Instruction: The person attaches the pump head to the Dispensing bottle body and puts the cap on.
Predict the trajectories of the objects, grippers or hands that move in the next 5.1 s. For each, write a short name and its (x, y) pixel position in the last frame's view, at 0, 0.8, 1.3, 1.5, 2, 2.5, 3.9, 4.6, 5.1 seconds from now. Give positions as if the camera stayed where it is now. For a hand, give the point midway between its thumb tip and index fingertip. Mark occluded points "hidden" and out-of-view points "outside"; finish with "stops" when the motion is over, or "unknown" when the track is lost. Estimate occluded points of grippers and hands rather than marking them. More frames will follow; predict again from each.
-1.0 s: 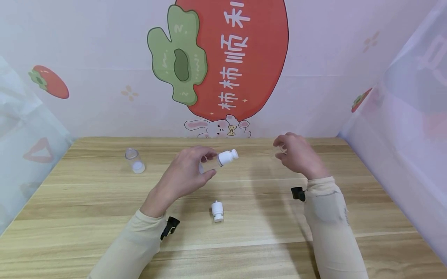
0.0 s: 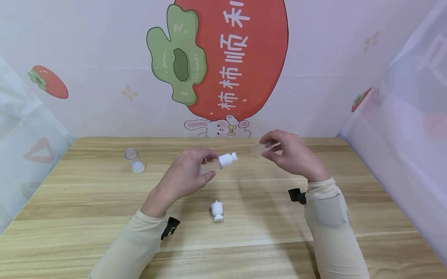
clear plastic cap: (261, 150) (254, 152) (249, 154) (246, 155) (243, 156) (240, 157) (235, 160) (233, 160) (232, 158)
right hand: (259, 150) (251, 153) (247, 155) (245, 155) (242, 157) (239, 159) (233, 163) stops

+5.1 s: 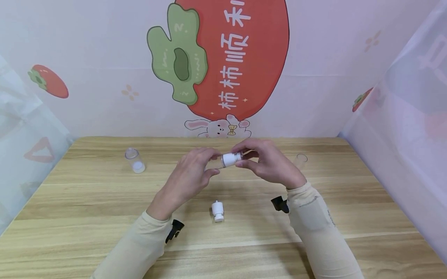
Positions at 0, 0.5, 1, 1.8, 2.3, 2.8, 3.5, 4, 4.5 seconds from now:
clear bottle with white pump: (221, 162) (221, 162) (220, 161) (222, 160) (219, 156) (209, 152) (199, 154) stops
clear plastic cap: (233, 158) (232, 159) (231, 158) (233, 156) (230, 149) (215, 143) (203, 144) (197, 147) (195, 146)
left hand: (217, 166) (217, 167) (217, 166) (219, 165) (216, 160) (206, 155) (197, 155) (194, 157) (193, 157)
right hand: (231, 161) (229, 161) (229, 159) (230, 157) (233, 151) (233, 151) (231, 158) (228, 163) (222, 173)

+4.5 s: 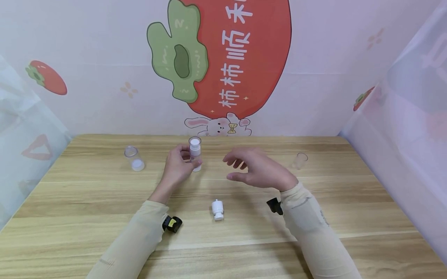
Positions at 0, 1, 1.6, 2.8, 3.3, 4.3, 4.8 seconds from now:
left hand: (193, 155) (191, 155) (182, 153) (145, 137) (132, 145) (126, 153) (130, 156)
right hand: (223, 172) (216, 188) (212, 200) (211, 211) stops

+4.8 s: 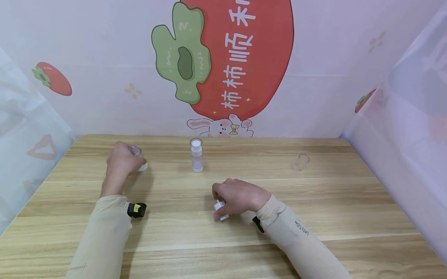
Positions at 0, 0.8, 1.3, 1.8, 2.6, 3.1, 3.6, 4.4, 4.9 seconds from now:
clear bottle body: (140, 158) (139, 144) (144, 137) (152, 137) (160, 137) (166, 139) (169, 139) (181, 145) (187, 150)
white pump head: (221, 209) (220, 208) (222, 200) (223, 196) (225, 192) (224, 188) (223, 185) (224, 180) (225, 175)
left hand: (133, 157) (134, 140) (143, 136) (149, 136) (157, 139) (163, 141) (166, 140) (177, 147) (181, 152)
right hand: (212, 211) (212, 210) (213, 201) (214, 197) (217, 194) (217, 192) (216, 189) (215, 183) (217, 179)

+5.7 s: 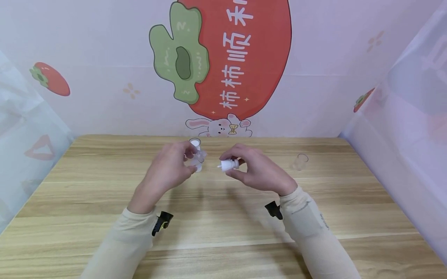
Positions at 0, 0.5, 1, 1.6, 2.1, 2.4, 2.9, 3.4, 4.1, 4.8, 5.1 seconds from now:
clear bottle body: (196, 159) (200, 161) (204, 163) (209, 165) stops
white pump head: (229, 165) (235, 158) (240, 155) (236, 157) (235, 157) (234, 157) (233, 159) (231, 159) stops
left hand: (192, 162) (197, 163) (201, 165) (206, 168) (207, 169) (207, 169) (209, 169) (210, 170) stops
right hand: (221, 170) (227, 163) (233, 159) (229, 162) (229, 162) (228, 162) (226, 163) (224, 165) stops

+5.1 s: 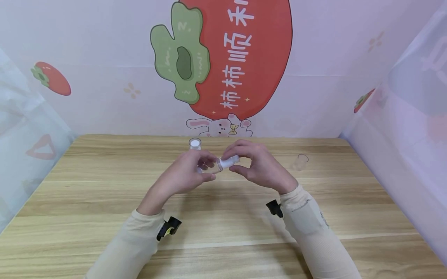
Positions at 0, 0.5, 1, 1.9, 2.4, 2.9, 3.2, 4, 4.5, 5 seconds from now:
right hand: (223, 167) (223, 164) (222, 163) (226, 160) stops

